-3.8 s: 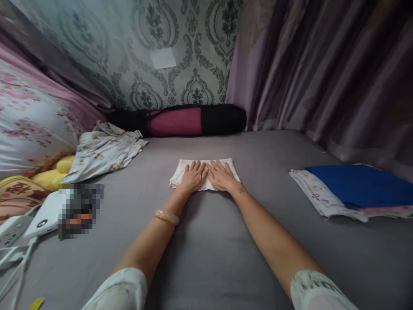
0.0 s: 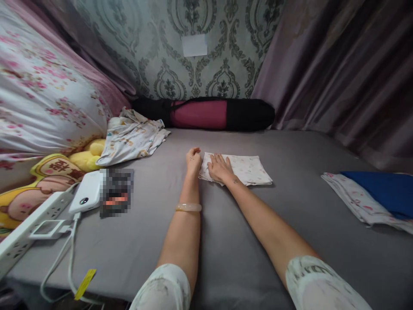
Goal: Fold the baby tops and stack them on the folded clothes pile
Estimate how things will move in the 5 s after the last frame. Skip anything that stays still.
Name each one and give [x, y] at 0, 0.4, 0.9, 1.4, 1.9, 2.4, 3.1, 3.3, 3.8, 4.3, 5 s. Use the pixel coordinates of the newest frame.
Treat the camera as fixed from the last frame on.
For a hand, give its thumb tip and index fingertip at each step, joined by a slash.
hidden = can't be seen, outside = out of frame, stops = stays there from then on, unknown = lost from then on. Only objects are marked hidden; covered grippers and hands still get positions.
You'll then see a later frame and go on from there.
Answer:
left hand: [197, 154]/[200, 147] [197, 154]/[200, 147] [198, 154]/[201, 147] [211, 155]/[216, 148] [226, 163]/[227, 158] [229, 164]/[231, 159] [232, 164]/[234, 159] [233, 164]/[232, 158] [225, 162]/[223, 157] [220, 160]/[215, 155] [209, 151]/[210, 149]
right hand: [209, 162]/[212, 155] [205, 161]/[208, 154] [199, 168]/[202, 154] [223, 162]/[224, 154] [229, 164]/[228, 157] [233, 165]/[232, 157] [236, 164]/[235, 156] [237, 164]/[237, 157] [243, 161]/[247, 156] [246, 161]/[251, 156] [233, 164]/[235, 157]

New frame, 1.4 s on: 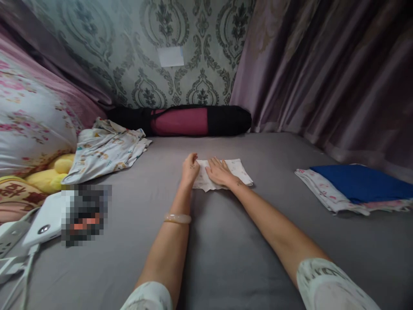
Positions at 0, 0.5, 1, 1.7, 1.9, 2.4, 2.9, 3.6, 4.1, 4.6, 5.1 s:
left hand: [194, 162]/[198, 155] [209, 169]/[210, 164] [212, 170]/[214, 164] [215, 169]/[217, 164] [216, 169]/[215, 164] [208, 168]/[207, 163] [203, 167]/[198, 162] [191, 158]/[193, 156] [186, 153]/[192, 157] [178, 151]/[187, 155] [183, 152]/[191, 155]
right hand: [206, 168]/[207, 160] [212, 170]/[211, 162] [216, 170]/[215, 162] [219, 169]/[218, 162] [219, 169]/[220, 162] [225, 166]/[229, 160] [228, 165]/[233, 160] [216, 169]/[218, 162] [200, 170]/[202, 163] [193, 169]/[196, 162] [188, 168]/[189, 161]

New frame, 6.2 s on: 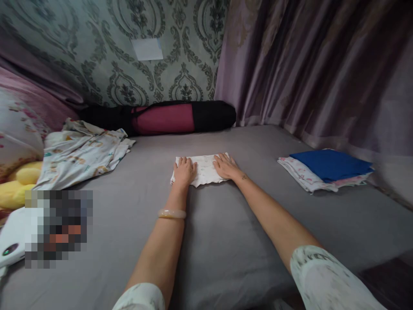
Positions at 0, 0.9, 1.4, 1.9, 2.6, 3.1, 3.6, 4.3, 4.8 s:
white baby top with small dotted print: [205, 169] [205, 170] [204, 169] [253, 161] [347, 150] [343, 156] [336, 161] [330, 162] [294, 156]
left hand: [195, 163]/[192, 161] [181, 168]/[177, 171] [188, 166]/[180, 166] [232, 148]/[230, 148] [309, 152]/[311, 144] [313, 158]/[310, 151] [318, 164]/[304, 156] [313, 183]/[304, 174] [237, 172]/[237, 174]

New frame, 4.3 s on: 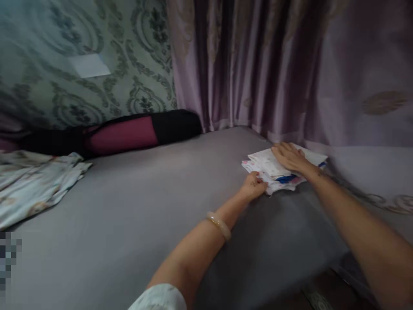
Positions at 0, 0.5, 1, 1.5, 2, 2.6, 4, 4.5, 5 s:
white baby top with small dotted print: [279, 162] [258, 165] stops
white long-sleeved lion-print baby top: [35, 183] [35, 183] [35, 183] [38, 180] [44, 176] [53, 171] [174, 188] [178, 192] [174, 185]
left hand: [268, 185]/[262, 175] [193, 185]/[193, 187] [114, 197]/[114, 201] outside unknown

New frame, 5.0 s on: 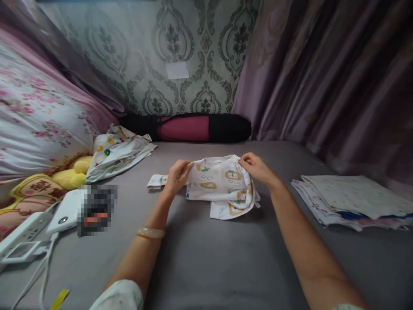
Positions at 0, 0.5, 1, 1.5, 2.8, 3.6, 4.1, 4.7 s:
white long-sleeved lion-print baby top: [218, 183] [221, 160] [216, 181] [222, 155] [214, 211] [212, 191] stops
left hand: [192, 164]/[193, 166] [190, 136]/[188, 144] [181, 126]/[179, 128] [176, 117]/[175, 119] [177, 150]/[178, 152] [190, 158]/[189, 159] [198, 158]/[196, 160] [205, 162]/[206, 158]
right hand: [239, 161]/[240, 161] [260, 137]/[259, 142] [258, 132]/[258, 136] [272, 129]/[266, 134] [242, 153]/[243, 157] [227, 160]/[228, 161] [219, 159]/[219, 160] [249, 166]/[250, 171]

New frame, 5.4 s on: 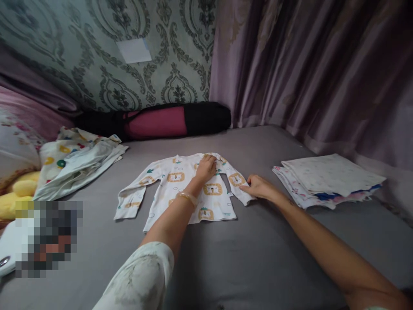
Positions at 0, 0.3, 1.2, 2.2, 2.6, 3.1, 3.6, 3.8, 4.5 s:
left hand: [215, 163]/[218, 160] [216, 163]/[219, 160] [221, 166]/[221, 159] [221, 168]/[220, 158] [223, 167]/[221, 158] [203, 181]/[203, 171] [130, 197]/[124, 189] [125, 200]/[117, 203] [102, 178]/[107, 175]
right hand: [240, 187]/[247, 188] [243, 180]/[247, 181] [254, 156]/[252, 156] [223, 160]/[218, 156] [238, 162]/[241, 156] [202, 165]/[204, 157] [195, 164]/[199, 156] [187, 161]/[189, 156] [160, 169]/[161, 161]

